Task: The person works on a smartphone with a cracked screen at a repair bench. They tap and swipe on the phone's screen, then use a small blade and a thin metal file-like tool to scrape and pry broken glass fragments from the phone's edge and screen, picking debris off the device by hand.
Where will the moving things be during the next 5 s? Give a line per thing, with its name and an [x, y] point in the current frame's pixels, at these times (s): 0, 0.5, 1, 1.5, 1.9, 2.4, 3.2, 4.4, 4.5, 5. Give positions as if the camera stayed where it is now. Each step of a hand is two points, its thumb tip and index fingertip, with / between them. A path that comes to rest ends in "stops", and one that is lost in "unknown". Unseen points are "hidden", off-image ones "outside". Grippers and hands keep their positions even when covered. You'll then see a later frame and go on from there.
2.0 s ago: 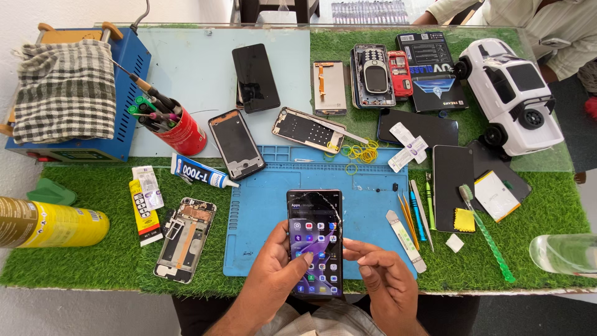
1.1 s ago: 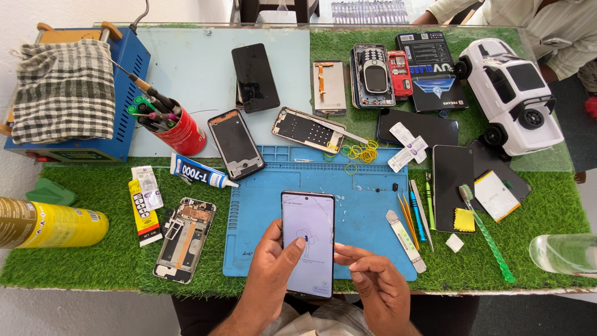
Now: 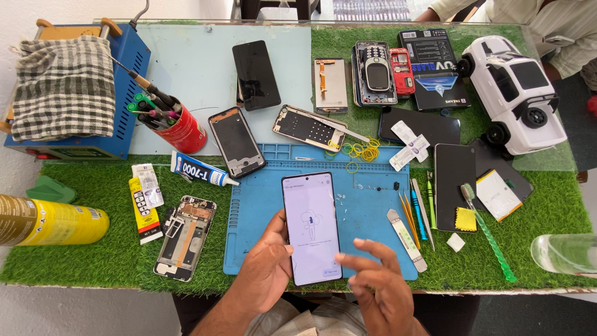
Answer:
smartphone with cracked screen: [312, 229] [306, 227] [313, 235] [256, 224] [245, 219] [252, 222] [321, 220] [306, 245] stops
left hand: [289, 248]/[304, 210] [286, 245]/[297, 209] [302, 251]/[305, 210] [246, 221]/[256, 199] [232, 198]/[245, 195] [232, 198]/[248, 196] [302, 224]/[257, 183] [337, 273]/[320, 223] [337, 274]/[320, 224] [341, 279]/[324, 229]
right hand: [354, 282]/[353, 280] [332, 298]/[338, 304] [354, 261]/[351, 258] [389, 240]/[388, 233] [329, 261]/[329, 258] [294, 254]/[290, 254] [351, 222]/[353, 215] [364, 232]/[361, 227] [361, 232]/[359, 228] [364, 244]/[361, 233]

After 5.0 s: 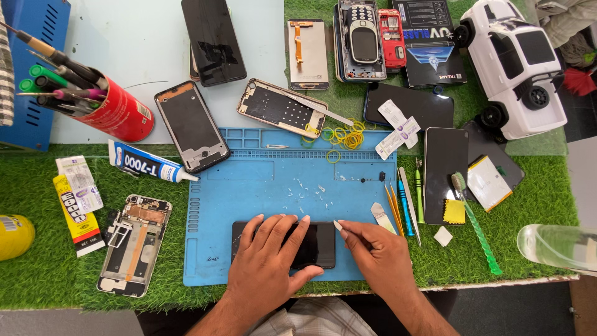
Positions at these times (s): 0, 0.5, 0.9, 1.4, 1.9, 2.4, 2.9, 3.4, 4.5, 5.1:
right hand: [345, 234]/[342, 222] [345, 240]/[341, 235] [346, 238]/[341, 240] [346, 238]/[339, 231] [352, 231]/[335, 231] [339, 233]/[335, 234] [347, 241]/[343, 226] [345, 245]/[341, 232] [341, 242]/[335, 232] [348, 242]/[351, 240]

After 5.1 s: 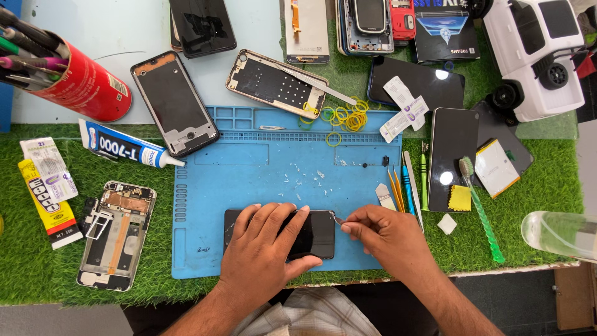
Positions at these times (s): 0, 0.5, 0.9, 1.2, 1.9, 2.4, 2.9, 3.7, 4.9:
small scalpel blade: [340, 220] [340, 219] [347, 221] [344, 222] [331, 229] [427, 215] [438, 223] [327, 236] hidden
small scalpel blade: [349, 100] [349, 100] [349, 100] [349, 100] [349, 100] [349, 100] [349, 100] [349, 100] [340, 117]
left hand: [320, 266]/[302, 212] [321, 265]/[303, 211] [319, 264]/[301, 210] [316, 262]/[299, 209] [311, 258]/[295, 206] [305, 255]/[290, 204] [273, 215]/[281, 205] [319, 226]/[319, 221] [279, 213]/[281, 205]
right hand: [346, 228]/[348, 226] [351, 225]/[350, 227] [364, 221]/[348, 220] [363, 223]/[346, 220] [341, 236]/[334, 233] [431, 228]/[429, 218] [436, 228]/[434, 221] [338, 241]/[322, 223] [331, 104]/[329, 102]

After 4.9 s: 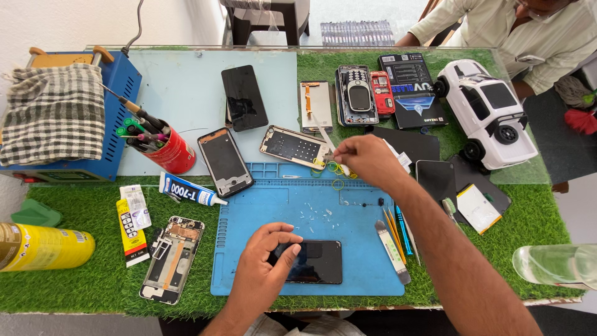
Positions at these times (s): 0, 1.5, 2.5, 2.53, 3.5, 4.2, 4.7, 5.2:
flat metal scalpel handle: [329, 143] [337, 268] [338, 271] [338, 271] [328, 262] [347, 277] [345, 277] [340, 277]
small scalpel blade: [344, 169] [356, 243] [355, 246] [355, 246] [340, 244] [359, 269] [358, 269] [353, 271]
left hand: [297, 249]/[298, 242] [334, 270]/[334, 276] [335, 276]/[333, 282] [334, 275]/[333, 282] [327, 264]/[327, 272] [346, 286]/[340, 289] [345, 287]/[343, 276] [335, 281]/[336, 274]
right hand: [339, 161]/[337, 159] [354, 256]/[351, 254] [357, 257]/[354, 257] [357, 257]/[353, 257] [365, 262]/[367, 262] [371, 267]/[368, 264] [373, 260]/[363, 265] [367, 264]/[358, 267]

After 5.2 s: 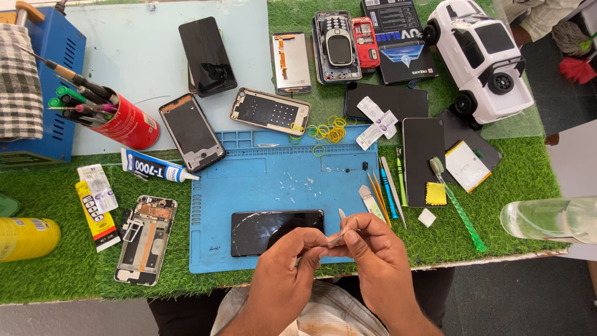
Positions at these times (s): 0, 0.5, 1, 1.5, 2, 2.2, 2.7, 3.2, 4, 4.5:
flat metal scalpel handle: [322, 246] [315, 245] [316, 245] [314, 247] [317, 246] [316, 244] [317, 243] [314, 235] [323, 204] [326, 199]
small scalpel blade: [336, 240] [329, 242] [328, 239] [327, 240] [329, 238] [328, 236] [328, 236] [327, 222] [338, 195] [342, 191]
left hand: [321, 249]/[322, 242] [309, 242]/[311, 241] [310, 243]/[312, 240] [315, 248]/[315, 246] [318, 247]/[320, 244] [316, 243]/[317, 240] [318, 245]/[318, 242] [315, 235]/[316, 232] [322, 204]/[322, 203] [328, 197]/[329, 195]
right hand: [353, 230]/[344, 234] [342, 241]/[339, 240] [342, 233]/[335, 234] [340, 234]/[336, 237] [343, 233]/[338, 232] [341, 231]/[337, 228] [340, 233]/[335, 234] [325, 237]/[329, 229] [330, 209]/[334, 204] [334, 203]/[338, 198]

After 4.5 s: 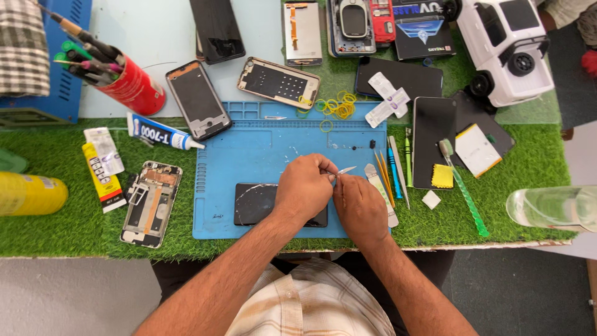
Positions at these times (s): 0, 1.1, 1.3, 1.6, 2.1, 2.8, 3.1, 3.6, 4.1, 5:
small scalpel blade: [345, 190] [345, 190] [345, 190] [345, 190] [345, 190] [344, 193] [343, 193] [327, 199] stops
flat metal scalpel handle: [329, 177] [319, 180] [322, 187] [323, 190] [289, 194] [299, 208] [310, 212] [318, 218] [322, 221] [323, 223]
small scalpel blade: [346, 170] [331, 169] [331, 178] [333, 182] [376, 156] [371, 164] stops
left hand: [331, 175]/[332, 174] [320, 181]/[322, 178] [321, 189]/[322, 191] [322, 192]/[319, 196] [294, 191]/[297, 189] [300, 211]/[305, 204] [309, 218]/[313, 213] [318, 223]/[320, 220] [321, 226]/[322, 224] [322, 227]/[322, 230]
right hand: [336, 182]/[341, 177] [344, 177]/[336, 172] [343, 179]/[337, 177] [347, 179]/[342, 181] [379, 165]/[382, 164] [351, 206]/[358, 208] [351, 202]/[349, 202] [347, 206]/[344, 200] [344, 207]/[342, 208] [343, 212]/[346, 216]

